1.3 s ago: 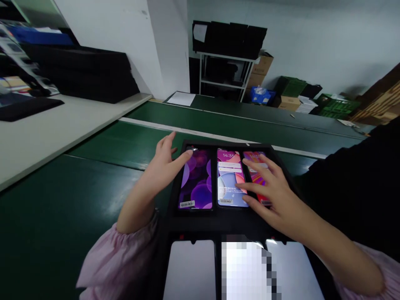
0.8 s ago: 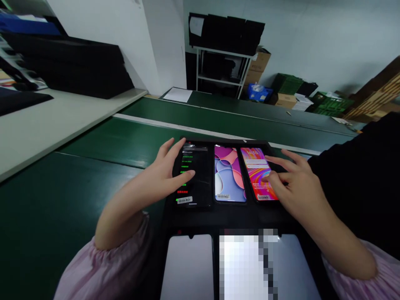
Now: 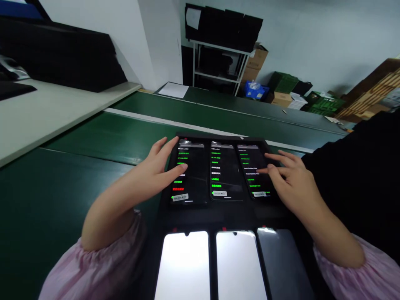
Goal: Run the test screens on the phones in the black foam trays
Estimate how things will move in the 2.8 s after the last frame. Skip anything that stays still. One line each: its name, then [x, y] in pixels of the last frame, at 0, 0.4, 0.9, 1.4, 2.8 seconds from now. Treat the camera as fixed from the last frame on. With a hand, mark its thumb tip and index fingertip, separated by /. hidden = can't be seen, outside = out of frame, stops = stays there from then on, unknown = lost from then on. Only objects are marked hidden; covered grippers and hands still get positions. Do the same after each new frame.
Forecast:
left hand: [188, 163]/[176, 138] [187, 161]/[174, 138] [192, 166]/[174, 136] [187, 159]/[173, 134] [182, 173]/[176, 140]
right hand: [267, 164]/[256, 171] [268, 161]/[255, 162] [271, 163]/[258, 165] [268, 168]/[254, 177] [251, 180]/[236, 179]

